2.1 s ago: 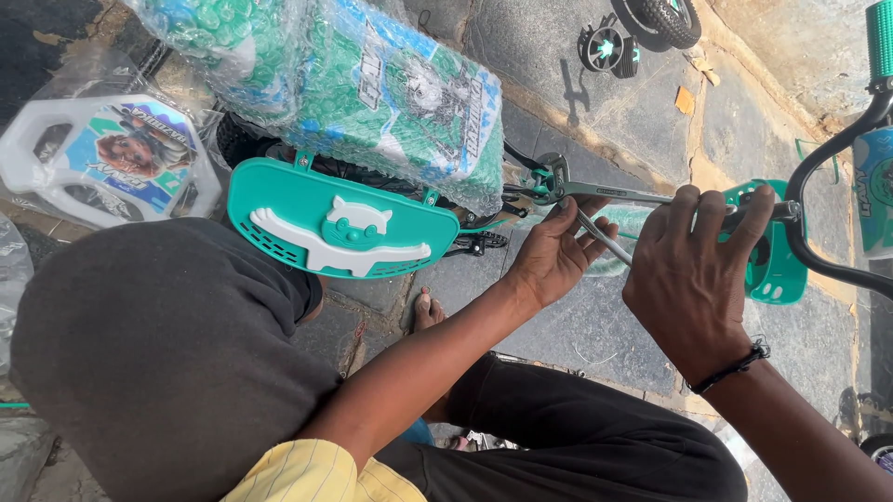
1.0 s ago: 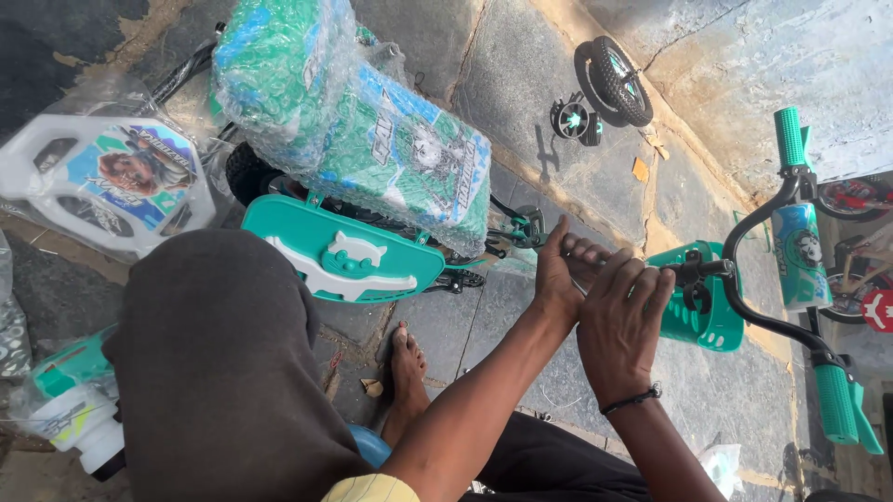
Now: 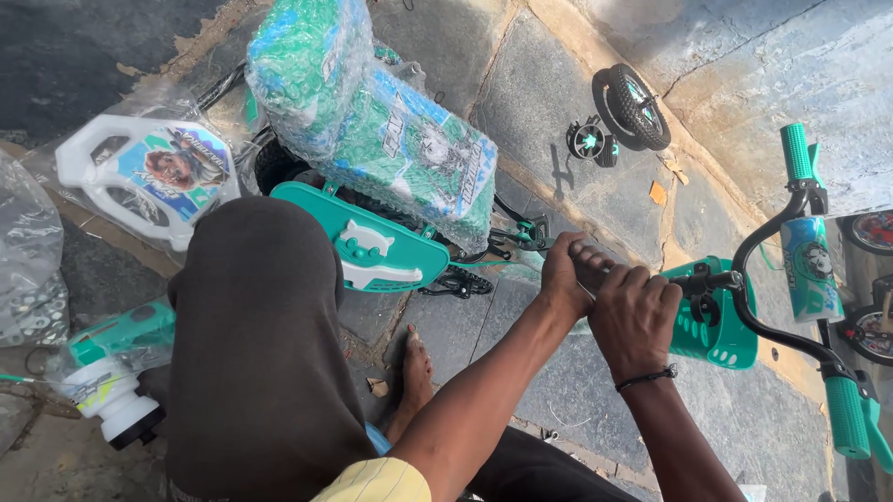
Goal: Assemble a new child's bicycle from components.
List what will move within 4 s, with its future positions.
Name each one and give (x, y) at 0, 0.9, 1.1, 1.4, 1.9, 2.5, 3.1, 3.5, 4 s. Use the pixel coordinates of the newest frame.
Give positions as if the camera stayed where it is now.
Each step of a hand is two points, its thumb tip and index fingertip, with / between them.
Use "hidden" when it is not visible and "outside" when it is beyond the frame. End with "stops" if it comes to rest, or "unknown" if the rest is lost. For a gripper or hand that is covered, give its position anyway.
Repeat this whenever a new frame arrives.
silver slip-joint pliers: (575, 271) (580, 274) (621, 295) (543, 391) stops
small silver nut: hidden (489, 399) (489, 399) (489, 399) (482, 406) (561, 268) (555, 258) (537, 264) (551, 258)
left hand: (580, 231)/(572, 251) (495, 238)/(493, 226) (501, 254)/(503, 236) (516, 269)/(514, 244) (512, 277)/(506, 248) (511, 261)/(506, 239) stops
right hand: (621, 284)/(627, 291) (604, 301)/(612, 295) (635, 345)/(659, 342) (527, 425)/(536, 441) (461, 412)/(473, 408) (533, 275)/(540, 269) (525, 269)/(529, 268) (521, 282)/(508, 289) (525, 290)/(534, 275)

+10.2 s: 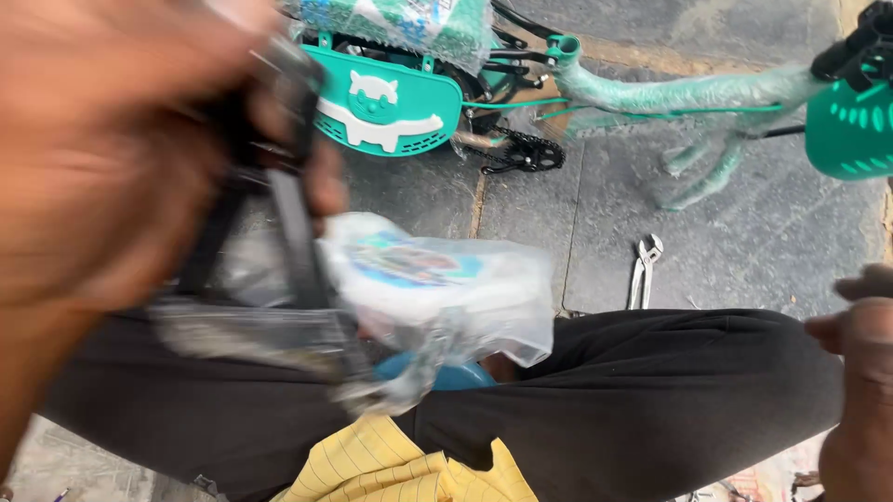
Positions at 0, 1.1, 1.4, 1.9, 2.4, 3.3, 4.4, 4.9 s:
white backrest with black bracket: (405, 286) (458, 236) (447, 230) (403, 214) (390, 268) (438, 255) (419, 255) (419, 262)
silver clamp bolt: hidden hidden hidden (425, 228) (458, 260) (488, 262) stops
left hand: (279, 137)/(297, 137) (418, 277)/(424, 293) (410, 301)/(415, 308) (406, 233)/(416, 220) (456, 238)/(443, 244) (506, 234)/(479, 242) (501, 239)/(477, 248) (501, 241)/(475, 248)
right hand: (835, 315)/(830, 287) (416, 322)/(418, 315) (432, 297)/(431, 297) (454, 227)/(443, 229) (474, 252)/(467, 255) (502, 262)/(479, 270) (515, 266)/(482, 280) (540, 270)/(505, 280)

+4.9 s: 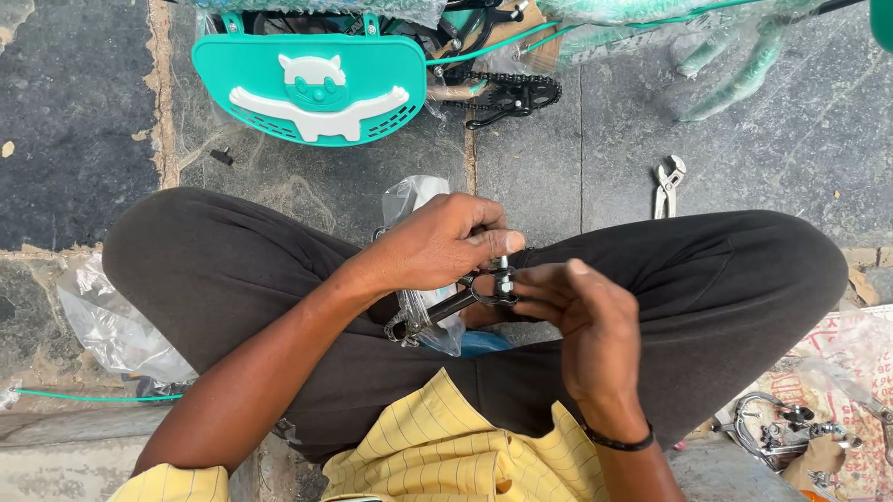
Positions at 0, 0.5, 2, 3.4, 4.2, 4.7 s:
white backrest with black bracket: (430, 279) (431, 287) (407, 297) (404, 295) (409, 295) (417, 299)
silver clamp bolt: (504, 271) (501, 270) (483, 259) (475, 270) (481, 254) (525, 203)
small silver nut: (505, 287) (501, 288) (492, 285) (485, 288) hidden hidden
left hand: (522, 243)/(490, 250) (522, 241)/(491, 253) (514, 231)/(510, 221) (485, 244)/(514, 227) (506, 215)/(480, 235) (517, 199)/(528, 175)
right hand: (572, 267)/(531, 281) (522, 277)/(488, 281) (511, 273)/(481, 282) (505, 276)/(475, 286) (508, 269)/(486, 277) (557, 199)/(527, 200)

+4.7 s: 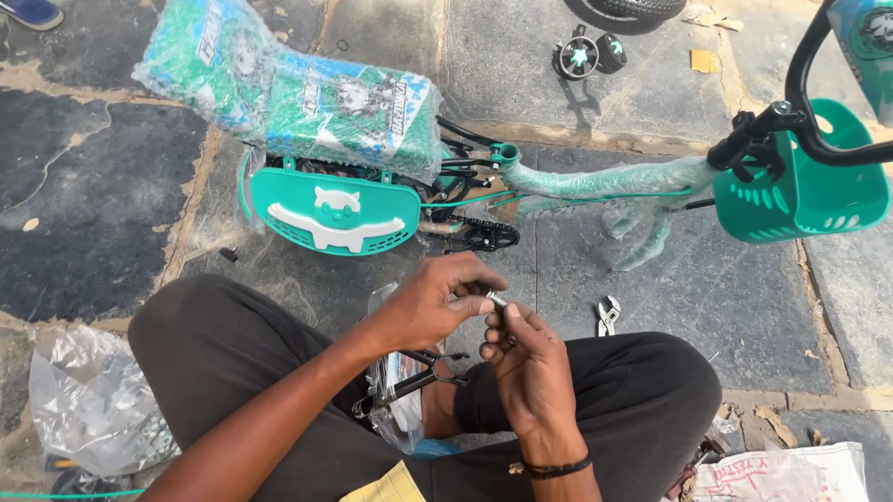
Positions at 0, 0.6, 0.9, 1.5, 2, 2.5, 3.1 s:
white backrest with black bracket: (405, 376) (411, 349) (404, 337) (401, 339) (400, 350) (396, 338) (444, 332)
silver clamp bolt: (495, 300) (533, 290) (527, 320) (530, 332) (530, 332) hidden hidden
left hand: (491, 301)/(500, 284) (452, 341)/(451, 301) (443, 386)/(459, 327) (424, 385)/(451, 344) (407, 413)/(395, 341) (390, 382)/(374, 326) (160, 389)/(127, 358)
right hand: (522, 305)/(500, 304) (540, 284)/(531, 288) (532, 319)/(531, 318) (540, 294)/(545, 295) (528, 306)/(528, 296) (519, 315)/(528, 302) (441, 281)/(439, 269)

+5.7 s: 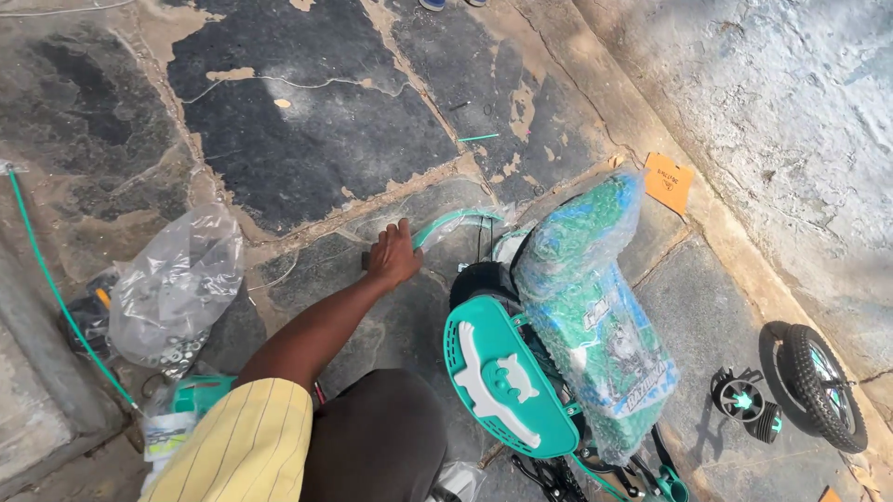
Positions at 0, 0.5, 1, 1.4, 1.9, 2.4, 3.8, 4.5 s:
plastic-wrapped teal mudguard with wire stay: (453, 223) (422, 195) (420, 447) hidden hidden hidden outside outside
left hand: (421, 252)/(406, 224) (363, 210)/(359, 207) (285, 233)/(297, 239) outside outside outside outside outside

